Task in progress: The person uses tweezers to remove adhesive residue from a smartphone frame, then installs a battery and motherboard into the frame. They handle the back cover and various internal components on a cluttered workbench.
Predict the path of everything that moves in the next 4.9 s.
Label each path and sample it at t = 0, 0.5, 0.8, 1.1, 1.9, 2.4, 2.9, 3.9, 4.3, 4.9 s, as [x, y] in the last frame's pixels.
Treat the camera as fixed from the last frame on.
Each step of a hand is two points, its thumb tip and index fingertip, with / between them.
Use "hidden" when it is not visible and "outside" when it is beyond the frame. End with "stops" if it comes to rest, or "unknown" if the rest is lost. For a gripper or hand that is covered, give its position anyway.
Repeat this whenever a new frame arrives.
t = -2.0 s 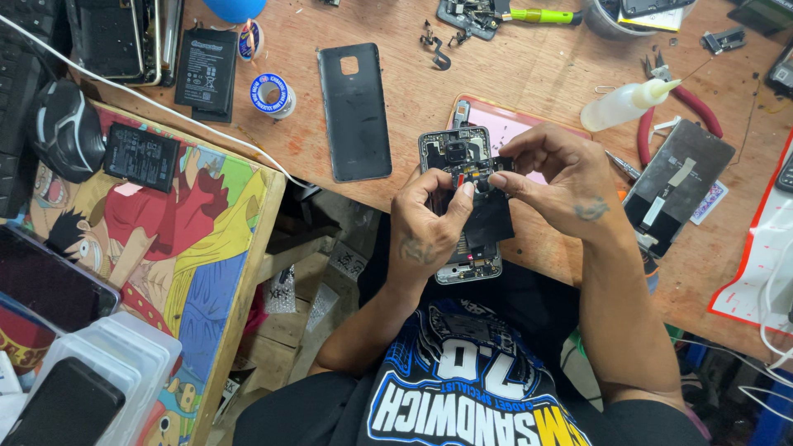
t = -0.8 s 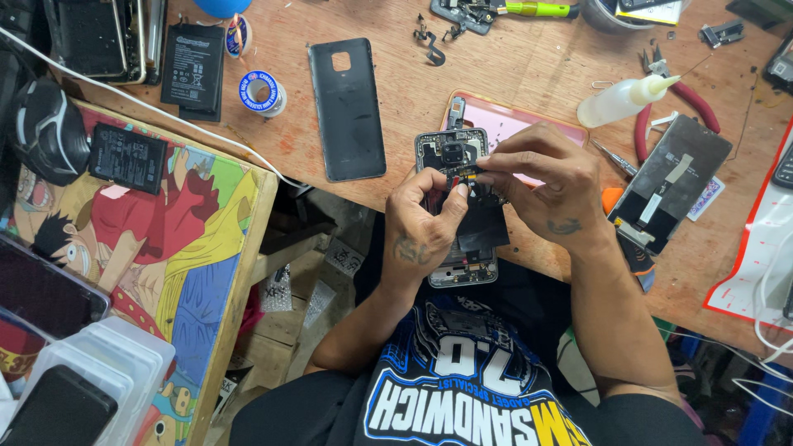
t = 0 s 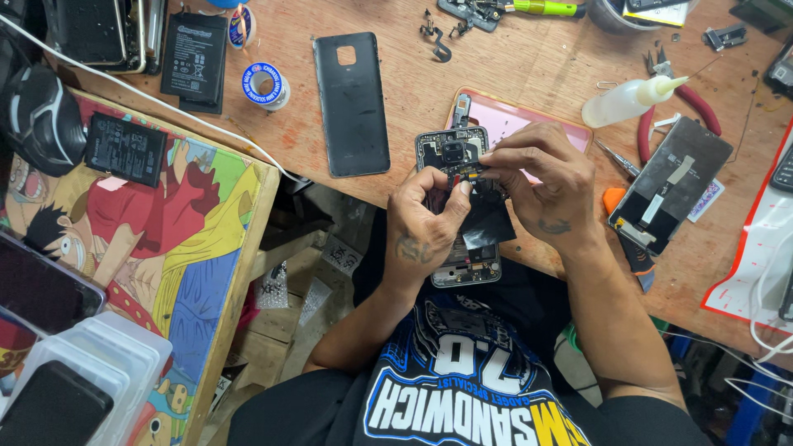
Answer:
smartphone frame with battery: [457, 208] [448, 208] [447, 209] [433, 208] [408, 203] [450, 219] [466, 226] [484, 223] [489, 234] [477, 240]
black motherboard cover with foil flap: [483, 199] [472, 196] [472, 195] [476, 191] [464, 174] [465, 156] stops
left hand: [470, 185]/[460, 199] [465, 186]/[449, 188] [464, 190]/[455, 184] [448, 184]/[442, 185] [411, 193]/[345, 124] [455, 213]/[425, 147] [472, 220]/[445, 152] [494, 226]/[462, 173] [493, 235]/[469, 179] [469, 195]/[469, 204]
right hand: [494, 168]/[488, 157] [503, 145]/[504, 133] [494, 161]/[492, 153] [501, 152]/[500, 145] [503, 142]/[501, 129] [489, 167]/[488, 153] [493, 165]/[496, 150] [490, 171]/[495, 164] [495, 175]/[509, 150] [484, 188]/[491, 176]

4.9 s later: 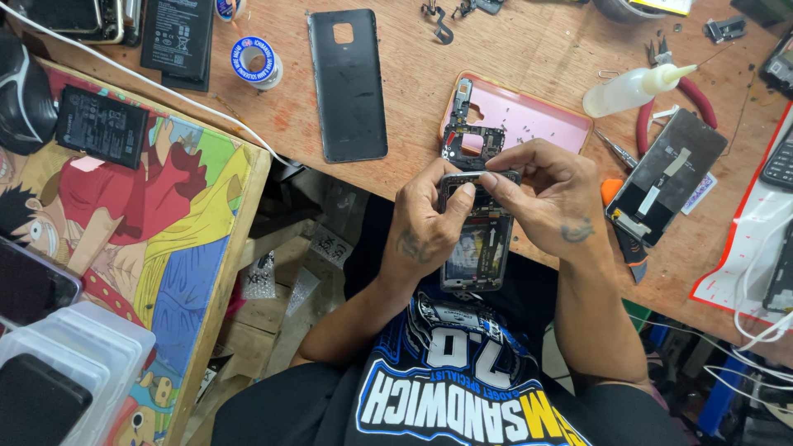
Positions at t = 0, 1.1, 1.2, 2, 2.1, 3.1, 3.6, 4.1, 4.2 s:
smartphone frame with battery: [477, 232] [463, 236] [463, 236] [463, 232] [464, 232] [473, 223] [478, 221] [494, 216] [499, 217]
left hand: [470, 185]/[470, 195] [474, 188]/[467, 197] [473, 187]/[468, 197] [470, 182]/[469, 190] [471, 182]/[471, 189] [468, 163]/[475, 174] [472, 165]/[479, 171] [471, 195]/[496, 159] [471, 186]/[500, 163]
right hand: [485, 178]/[493, 166] [482, 187]/[490, 175] [482, 187]/[490, 177] [484, 180]/[488, 170] [485, 180]/[488, 169] [506, 163]/[502, 146] [494, 172]/[502, 143] [516, 163]/[524, 135] [520, 162]/[527, 132]

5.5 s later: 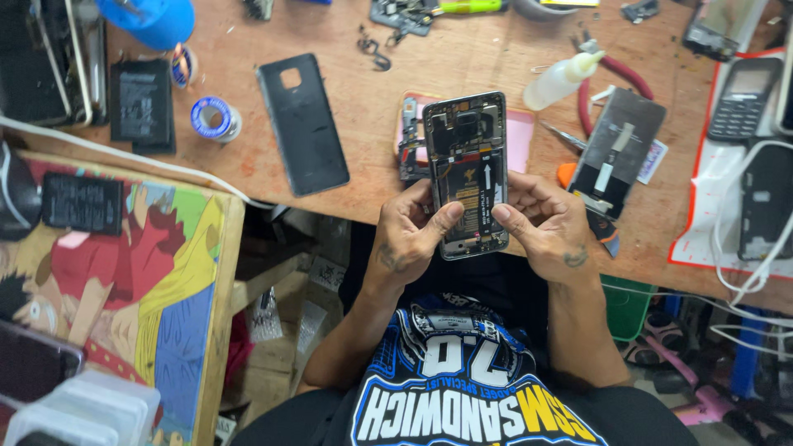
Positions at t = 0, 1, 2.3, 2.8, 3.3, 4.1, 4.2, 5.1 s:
smartphone frame with battery: [468, 176] [560, 224] [456, 166] [314, 141] [316, 165] [328, 174] [327, 176] [345, 184]
black motherboard cover with foil flap: [415, 161] [415, 161] [415, 161] [415, 161] [427, 174] [437, 130] [434, 127] [438, 122]
left hand: [458, 206]/[465, 188] [569, 286]/[570, 252] [444, 200]/[454, 161] [305, 171]/[307, 129] [310, 186]/[307, 143] [325, 195]/[325, 157] [322, 200]/[323, 158] [342, 203]/[341, 163]
right hand: [496, 211]/[496, 176] [579, 274]/[583, 236] [470, 261]/[494, 223] [494, 209]/[504, 190] [446, 178]/[459, 129] [447, 96]/[439, 78] [436, 86]/[427, 78] [471, 129]/[478, 100]

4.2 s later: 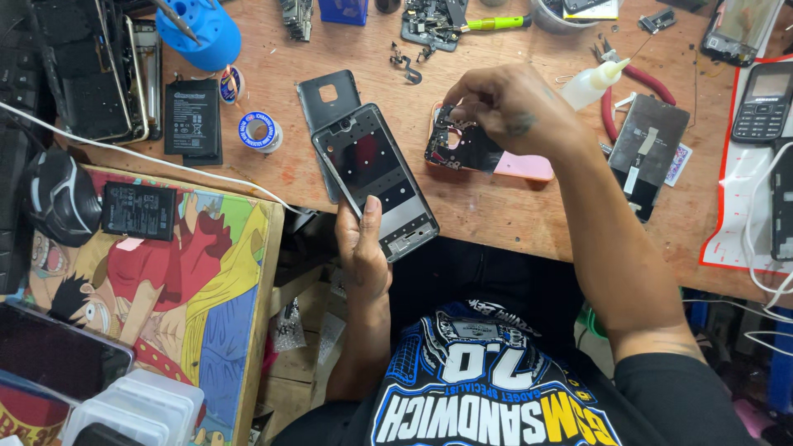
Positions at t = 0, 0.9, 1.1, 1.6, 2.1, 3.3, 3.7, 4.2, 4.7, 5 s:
smartphone frame with battery: [374, 182] [389, 188] [382, 188] [383, 188] [385, 187] [456, 177] [459, 162] [458, 168] [451, 171] [488, 179]
black motherboard cover with foil flap: [461, 142] [464, 139] [452, 134] [441, 137] [431, 135] stops
left hand: [372, 201]/[370, 168] [387, 204]/[384, 172] [382, 203]/[379, 175] [384, 204]/[381, 176] [388, 204]/[385, 175] [452, 207]/[452, 178] [449, 194]/[454, 171] [456, 199]/[458, 190] [448, 208]/[449, 198] [502, 240]/[488, 207]
right hand: [460, 109]/[453, 103] [488, 143]/[494, 120] [475, 144]/[487, 116] [453, 169]/[454, 138] [447, 162]/[453, 134] [488, 215]/[482, 195] [506, 208]/[493, 180] [503, 202]/[488, 189] [501, 208]/[495, 185] [480, 247]/[511, 164]

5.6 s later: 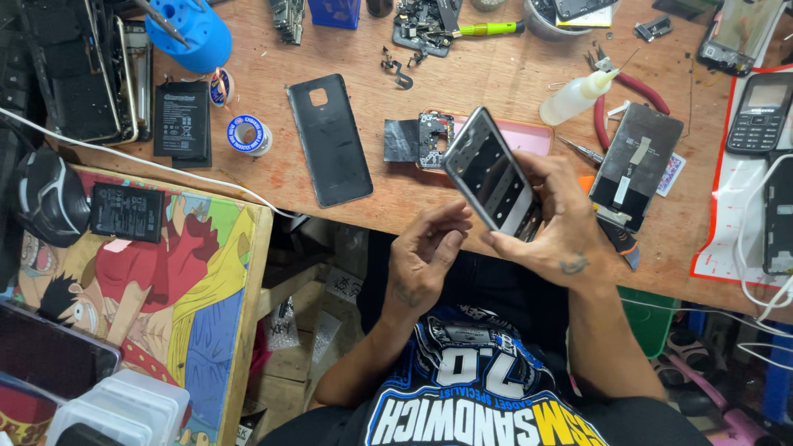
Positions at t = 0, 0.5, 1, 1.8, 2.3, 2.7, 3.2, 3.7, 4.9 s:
smartphone frame with battery: [493, 177] [485, 152] [429, 101] [404, 102] [412, 102] stops
dark phone back cover: [330, 140] [327, 134] [328, 136] [321, 144] [315, 173] [344, 208] [434, 219] [455, 212] [398, 219]
phone display panel with flex cable: [636, 166] [636, 166] [636, 166] [636, 166] [636, 166] [646, 163] [728, 138] [689, 146] [689, 146]
thin metal tweezers: hidden hidden hidden hidden hidden hidden [645, 148] [647, 146] [534, 224]
left hand: [459, 235]/[464, 202] [370, 160]/[304, 125] [362, 159]/[294, 115] [356, 168]/[273, 121] [322, 175]/[260, 135] [346, 213]/[267, 167] [430, 224]/[404, 191] [462, 224]/[445, 198] [408, 213]/[426, 175]
right hand: [483, 236]/[516, 154] [473, 204]/[515, 128] [437, 152]/[462, 74] [416, 151]/[426, 71] [566, 173]/[609, 133] [580, 190]/[670, 141] [666, 177]/[739, 136] [650, 166]/[662, 165] [533, 222]/[535, 205]

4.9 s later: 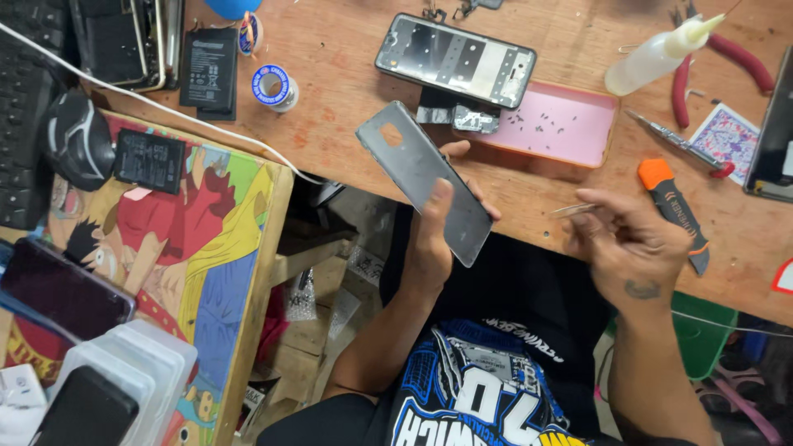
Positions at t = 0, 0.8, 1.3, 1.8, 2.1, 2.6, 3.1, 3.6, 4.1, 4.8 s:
dark phone back cover: [425, 183] [441, 161] [439, 159] [439, 158] [438, 157] [443, 156] [441, 156] [442, 156] stops
thin metal tweezers: [580, 209] [529, 201] [521, 203] [519, 199] [527, 204] [512, 205] [521, 205] [525, 205] [514, 206] [513, 205]
left hand: [438, 183]/[462, 145] [434, 155]/[485, 151] [428, 154]/[481, 141] [421, 154]/[481, 137] [418, 150]/[478, 138] [421, 145]/[486, 139] [411, 147]/[482, 137] stops
right hand: [579, 207]/[584, 188] [559, 217]/[537, 190] [557, 223]/[526, 194] [545, 209]/[530, 192] [534, 212]/[533, 190] [540, 213]/[516, 194] [549, 208]/[532, 200] [546, 218]/[538, 201] [528, 215]/[526, 202] [525, 212]/[516, 196]

